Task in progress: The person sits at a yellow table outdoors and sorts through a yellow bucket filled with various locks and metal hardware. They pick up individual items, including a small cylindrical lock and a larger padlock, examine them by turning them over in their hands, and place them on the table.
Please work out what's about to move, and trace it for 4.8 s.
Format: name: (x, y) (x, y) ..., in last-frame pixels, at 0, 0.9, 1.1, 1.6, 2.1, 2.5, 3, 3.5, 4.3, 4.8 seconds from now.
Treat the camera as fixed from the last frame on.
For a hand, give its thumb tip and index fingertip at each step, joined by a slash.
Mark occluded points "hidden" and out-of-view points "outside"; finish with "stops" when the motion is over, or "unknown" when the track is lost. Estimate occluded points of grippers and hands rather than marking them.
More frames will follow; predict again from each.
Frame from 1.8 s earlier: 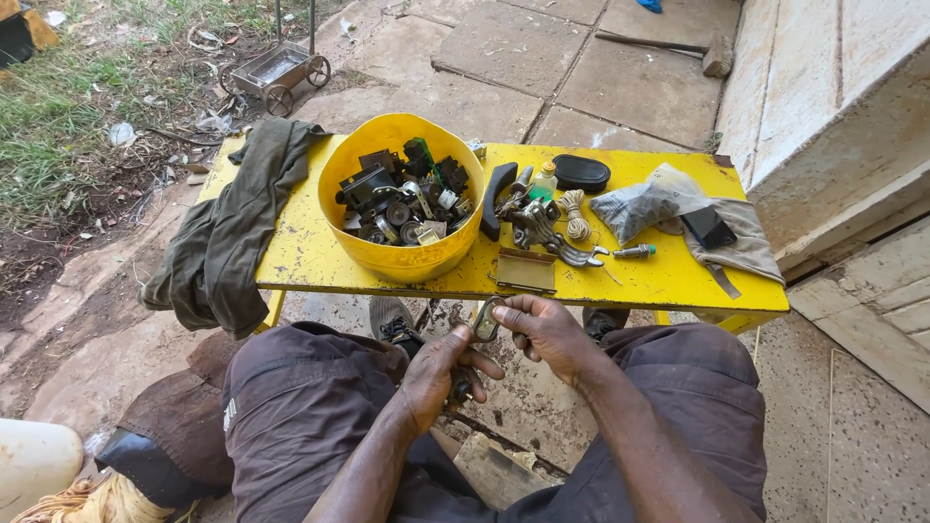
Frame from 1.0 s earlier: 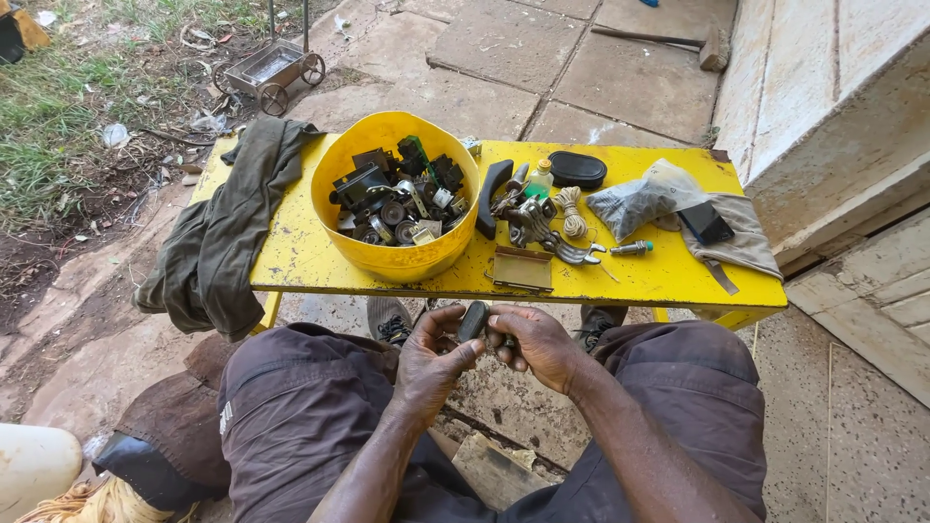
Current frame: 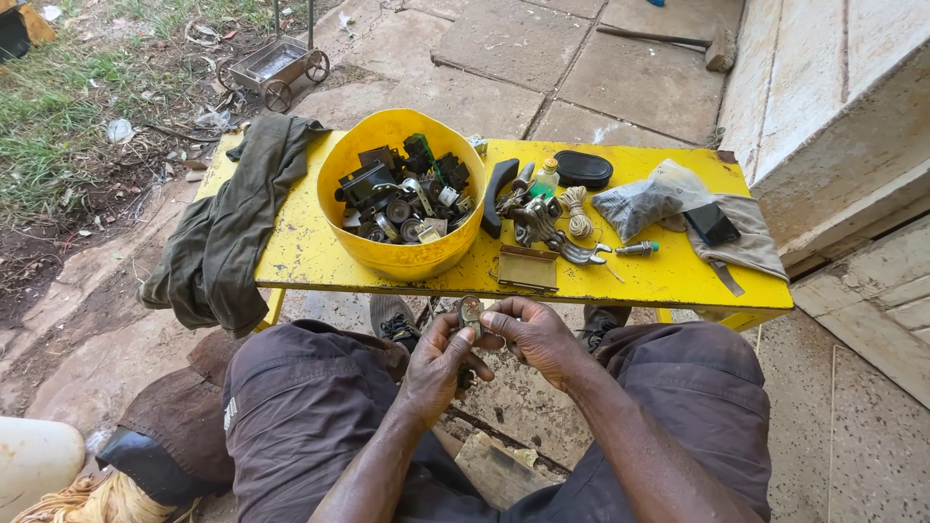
flat oval metal lock handle: (471, 317) (468, 326) (464, 327) (477, 328) (478, 338) (479, 340) (479, 337) (480, 334) (487, 338) (484, 340)
dark cylindrical lock: (464, 381) hidden hidden (470, 374) (469, 375) (473, 377) (471, 370) (472, 373) (478, 378) (482, 375)
left hand: (467, 327)/(478, 317) (474, 341)/(465, 303) (470, 339)/(463, 306) (472, 337)/(479, 304) (466, 337)/(485, 307) (472, 348)/(485, 309) (471, 337)/(489, 308) stops
right hand: (484, 315)/(486, 318) (479, 328)/(481, 326) (467, 336)/(469, 336) (503, 325)/(495, 319) (491, 329)/(477, 319) (488, 344)/(484, 321) (475, 329)/(467, 324) (528, 288)/(519, 293) (503, 323)/(496, 303) (499, 329)/(494, 326)

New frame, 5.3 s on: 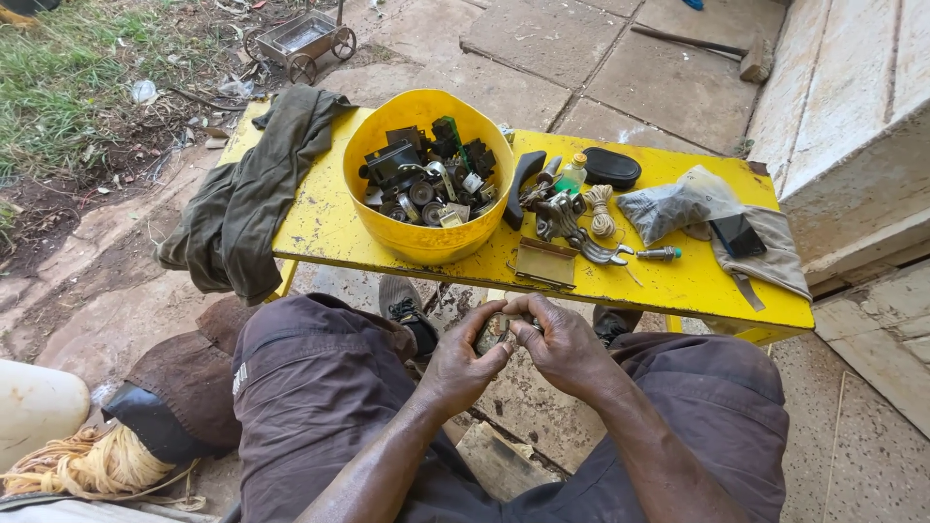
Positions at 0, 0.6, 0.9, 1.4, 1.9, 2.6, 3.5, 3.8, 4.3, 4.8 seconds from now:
small round silver lock part: (535, 324) (554, 308) (541, 326) hidden hidden hidden hidden hidden hidden hidden
left hand: (505, 346)/(508, 299) (495, 348)/(498, 306) (501, 345)/(504, 308) (495, 342)/(506, 308) (499, 351)/(509, 321) (503, 334)/(510, 304) (502, 358)/(511, 321) (513, 355)/(511, 314) (480, 319)/(488, 316) (497, 328)/(503, 319)
right hand: (514, 321)/(505, 312) (537, 298)/(532, 296) (517, 316)/(516, 314) (510, 319)/(508, 323) (502, 335)/(495, 337) (505, 321)/(494, 313) (509, 318)/(495, 309) (537, 309)/(523, 298) (538, 310)/(522, 295) (552, 251)/(539, 249)

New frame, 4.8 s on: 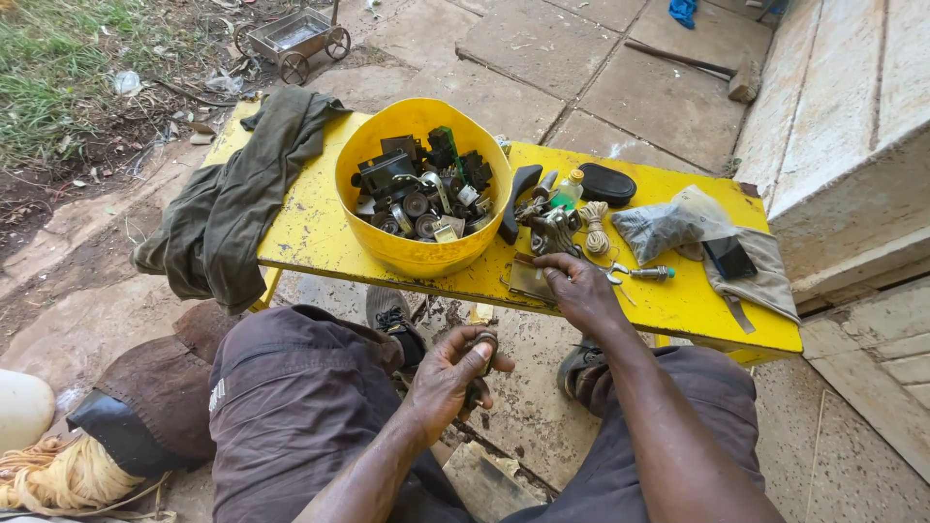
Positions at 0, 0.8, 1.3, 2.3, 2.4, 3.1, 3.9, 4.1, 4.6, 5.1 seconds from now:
flat oval metal lock handle: (481, 352) (482, 348) (466, 335) (445, 329) (447, 331) (460, 337) (465, 336) (465, 330) (439, 311) (465, 320)
dark cylindrical lock: (471, 394) (472, 386) (466, 375) (452, 369) (455, 378) (481, 352) (486, 348) (485, 347) (480, 350) (481, 342)
left hand: (489, 347)/(495, 337) (479, 334)/(490, 335) (455, 326)/(468, 322) (437, 317)/(438, 300) (439, 318)/(439, 301) (447, 319)/(467, 310) (449, 318)/(471, 306) (460, 328)/(472, 306) (428, 308)/(433, 283) (459, 321)/(464, 296)
right hand: (546, 268)/(532, 265) (552, 286)/(549, 257) (485, 366)/(483, 361) (454, 389)/(454, 354) (445, 398)/(449, 363) (464, 364)/(463, 330) (477, 359)/(476, 331) (472, 360)/(472, 329) (470, 372)/(479, 334) (466, 363)/(475, 324)

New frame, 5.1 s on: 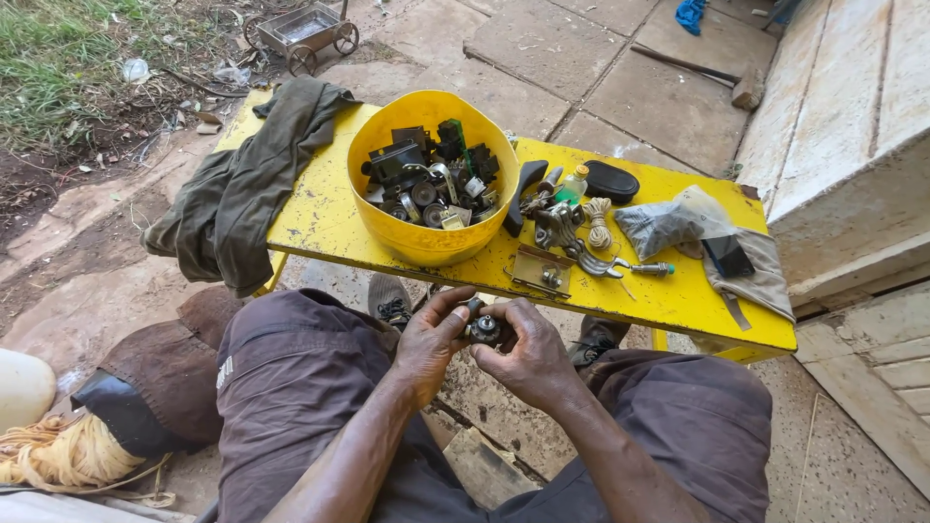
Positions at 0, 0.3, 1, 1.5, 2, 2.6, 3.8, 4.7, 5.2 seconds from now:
right hand: (471, 349)/(481, 311) (472, 346)/(488, 316) (481, 341)/(492, 310) (489, 341)/(498, 309) (489, 343)/(497, 309) (493, 343)/(500, 308) (498, 336)/(505, 300) (506, 352)/(495, 321) (493, 352)/(480, 319)

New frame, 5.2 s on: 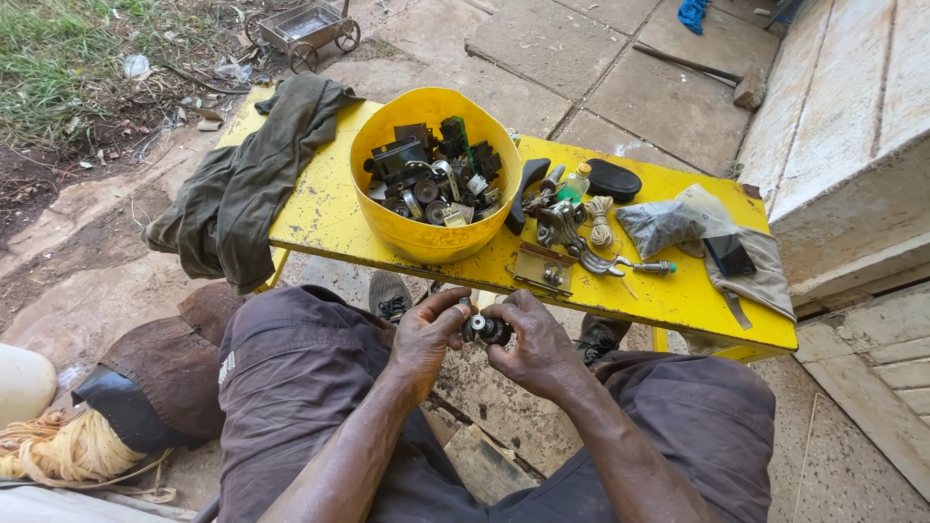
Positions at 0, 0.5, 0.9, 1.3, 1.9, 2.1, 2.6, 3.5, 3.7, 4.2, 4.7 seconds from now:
left hand: (463, 309)/(466, 289) (463, 308)/(466, 288) (465, 310)/(466, 289) (473, 318)/(471, 296) (466, 314)/(467, 291) (462, 314)/(464, 291) (458, 310)/(466, 294) (453, 309)/(459, 285) (456, 308)/(470, 286) (453, 330)/(469, 298) (461, 323)/(475, 303)
right hand: (493, 350)/(480, 317) (487, 345)/(476, 315) (486, 344)/(476, 314) (493, 348)/(476, 321) (485, 357)/(475, 323) (485, 356)/(472, 326) (487, 351)/(474, 310) (487, 334)/(482, 309) (491, 336)/(484, 310) (496, 325)/(485, 307) (500, 316)/(485, 300)

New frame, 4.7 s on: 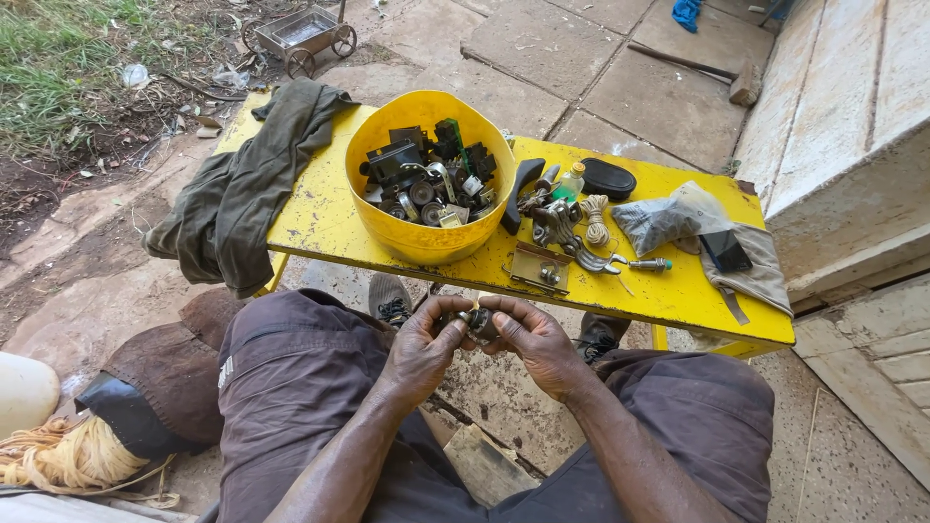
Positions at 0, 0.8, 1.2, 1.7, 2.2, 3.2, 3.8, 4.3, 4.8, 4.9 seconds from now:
flat oval metal lock handle: (456, 325) (465, 340) (471, 343) (471, 338) (470, 334) (455, 356) (456, 358) (461, 362) hidden hidden
dark cylindrical lock: (481, 323) (487, 323) (487, 325) (486, 316) (484, 316) (486, 326) (491, 331) (500, 335) (509, 332) (509, 332)
left hand: (457, 322)/(471, 303) (467, 319)/(473, 309) (461, 317)/(472, 309) (460, 317)/(473, 302) (469, 313)/(467, 299) (469, 334)/(468, 321) (474, 339)/(473, 326) (479, 344)/(480, 334) (490, 342)/(487, 329) (488, 341)/(485, 326)
right hand: (496, 315)/(481, 300) (491, 329)/(491, 305) (485, 338)/(494, 314) (488, 325)/(495, 309) (492, 319)/(501, 304) (502, 326)/(498, 308) (503, 323)/(494, 309) (514, 309)/(492, 315) (524, 292)/(499, 317) (527, 292)/(502, 316)

